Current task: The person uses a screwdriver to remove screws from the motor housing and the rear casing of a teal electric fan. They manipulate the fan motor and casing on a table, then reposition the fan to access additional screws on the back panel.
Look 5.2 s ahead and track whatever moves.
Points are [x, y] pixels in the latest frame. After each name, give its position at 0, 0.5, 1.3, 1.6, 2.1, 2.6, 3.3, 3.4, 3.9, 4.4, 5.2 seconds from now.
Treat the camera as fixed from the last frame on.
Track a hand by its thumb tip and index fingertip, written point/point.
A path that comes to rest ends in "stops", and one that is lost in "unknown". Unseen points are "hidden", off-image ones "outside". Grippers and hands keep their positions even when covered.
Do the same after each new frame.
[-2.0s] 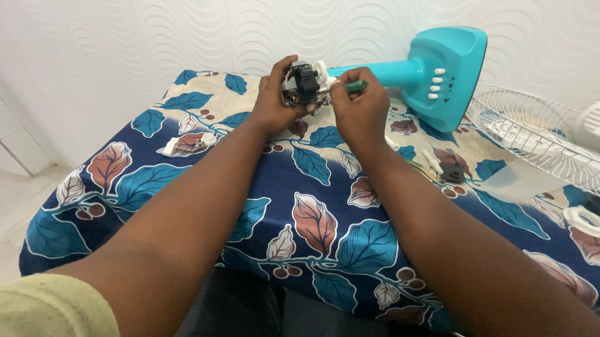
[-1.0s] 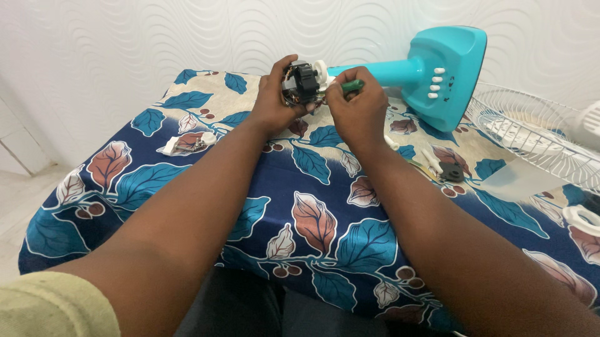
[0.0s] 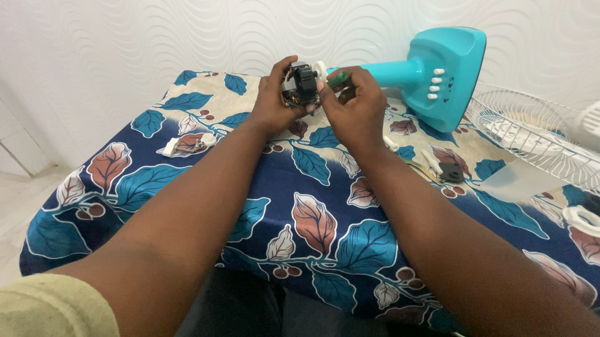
green-handled screwdriver: [337, 81] [342, 84] [343, 95] [349, 93] [340, 97] [344, 95] [337, 97] stops
right hand: [320, 84]/[331, 80] [327, 85]/[337, 81] [328, 92]/[333, 91] [332, 76]/[338, 86] [324, 97]/[331, 93] [324, 95]/[328, 94] [320, 101]/[324, 97] stops

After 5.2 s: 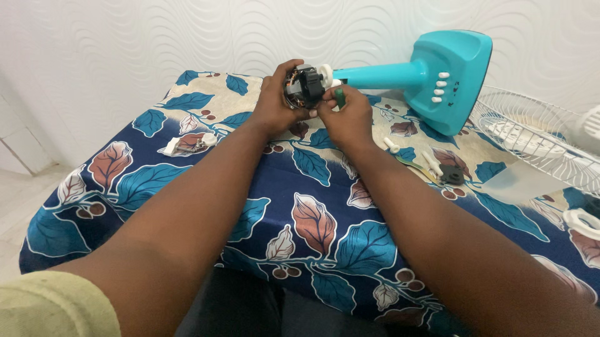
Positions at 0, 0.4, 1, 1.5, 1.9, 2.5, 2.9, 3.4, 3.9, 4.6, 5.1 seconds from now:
green-handled screwdriver: [340, 97] [339, 97] [340, 97] [340, 98] [342, 97] [340, 98] [342, 95] [362, 85] [360, 84] [347, 91] [348, 91]
right hand: [320, 104]/[326, 99] [320, 105]/[325, 99] [319, 108]/[327, 102] [319, 104]/[325, 97] [319, 106]/[327, 98] [321, 105]/[326, 99] [325, 102]/[327, 99] [350, 68]/[346, 88] [347, 67]/[346, 83] [333, 90]/[336, 89] [332, 86]/[343, 81]

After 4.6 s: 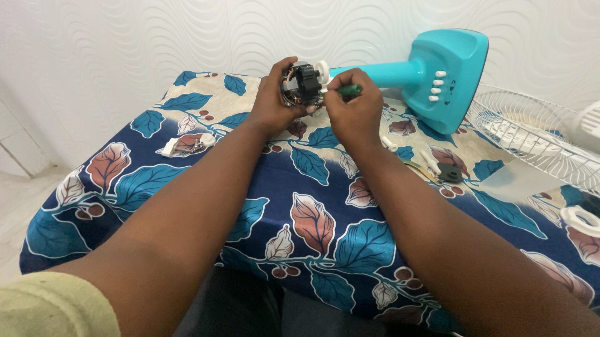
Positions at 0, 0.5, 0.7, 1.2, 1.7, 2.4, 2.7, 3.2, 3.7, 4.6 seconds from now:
green-handled screwdriver: [345, 91] [347, 90] [343, 94] [350, 94] [349, 95] [345, 94] [353, 90] [339, 98] [339, 96] [356, 97]
left hand: [314, 112]/[293, 58] [314, 113]/[293, 60] [315, 112]/[294, 60] [316, 113]/[296, 60] [314, 114]/[293, 61] [316, 113]/[295, 61] [315, 113]/[294, 60] [316, 113]/[296, 61] [314, 115]/[297, 61] [304, 128]/[300, 68]
right hand: [331, 90]/[334, 88] [330, 86]/[341, 80] [327, 93]/[333, 92] [334, 78]/[334, 92] [331, 87]/[332, 95] [327, 95]/[331, 92] [338, 86]/[334, 91] [319, 103]/[323, 98] [320, 101]/[326, 97] [344, 102]/[342, 108]

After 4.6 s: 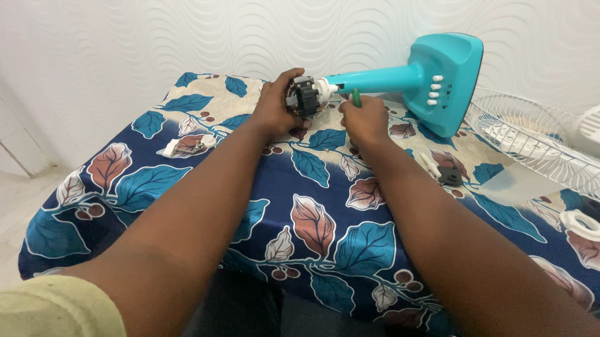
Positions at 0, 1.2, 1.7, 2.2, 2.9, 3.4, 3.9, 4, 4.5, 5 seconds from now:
teal electric fan with exposed motor: [410, 79] [411, 81] [411, 81] [411, 81] [411, 81] [411, 81] [413, 80] [412, 79] [406, 80] [396, 78]
green-handled screwdriver: [356, 99] [361, 98] [362, 98] [360, 98] [361, 98] [363, 98] [393, 93] [408, 95] [450, 106] [447, 104]
left hand: [304, 129]/[301, 70] [325, 154]/[325, 148] [313, 149]/[308, 147] [231, 145]/[229, 142] [230, 145]/[218, 140] [334, 129]/[289, 77] [328, 136]/[300, 77] [323, 134]/[301, 79] [314, 122]/[292, 74] [298, 118]/[284, 70]
right hand: [345, 105]/[342, 110] [348, 94]/[341, 110] [347, 94]/[341, 112] [345, 95]/[339, 112] [347, 94]/[340, 112] [351, 93]/[343, 110] [383, 85]/[379, 92] [396, 87]/[401, 90] [418, 101]/[455, 108] [413, 102]/[452, 103]

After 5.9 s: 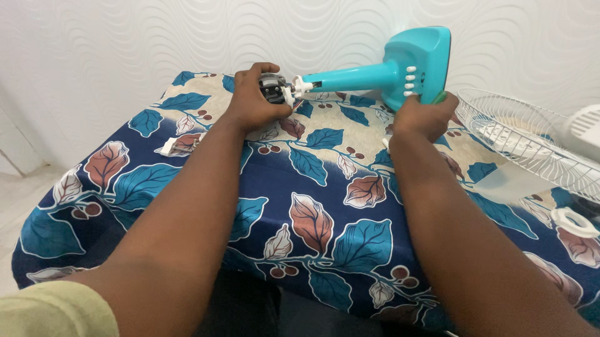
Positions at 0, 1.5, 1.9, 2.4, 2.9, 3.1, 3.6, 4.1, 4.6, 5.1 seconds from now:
teal electric fan with exposed motor: [385, 75] [359, 72] [358, 73] [347, 74] [332, 73] [326, 78] [310, 79] [313, 80] [316, 84] [307, 82]
green-handled screwdriver: [439, 99] [399, 85] [400, 85] [382, 87] [357, 91] [350, 95] [328, 111] [337, 106] [372, 99] [355, 142]
left hand: [285, 113]/[276, 69] [252, 91]/[229, 60] [255, 88]/[218, 76] [243, 74]/[218, 72] [237, 82]/[214, 85] [233, 83]/[210, 89] [229, 83]/[189, 82] [286, 56]/[295, 67] [328, 117]/[321, 103] [319, 119]/[311, 110]
right hand: [414, 97]/[439, 95] [374, 83]/[396, 85] [375, 78]/[397, 83] [359, 81]/[379, 82] [334, 85]/[357, 82] [325, 88]/[349, 85] [301, 103]/[327, 114] [321, 91]/[329, 111] [363, 85]/[348, 110] [351, 137]/[354, 142]

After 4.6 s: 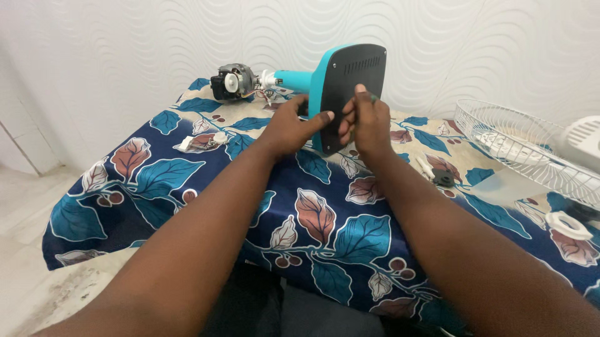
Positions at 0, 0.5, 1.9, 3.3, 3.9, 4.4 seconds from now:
green-handled screwdriver: [371, 99] [355, 140] [350, 154] [334, 149] stops
left hand: [330, 116]/[322, 104] [321, 118]/[313, 110] [324, 124]/[321, 128] stops
right hand: [363, 86]/[348, 110] [351, 135]/[354, 140] [358, 151]/[356, 150] [338, 152]/[347, 156] [341, 151]/[346, 152] [340, 152]/[341, 147]

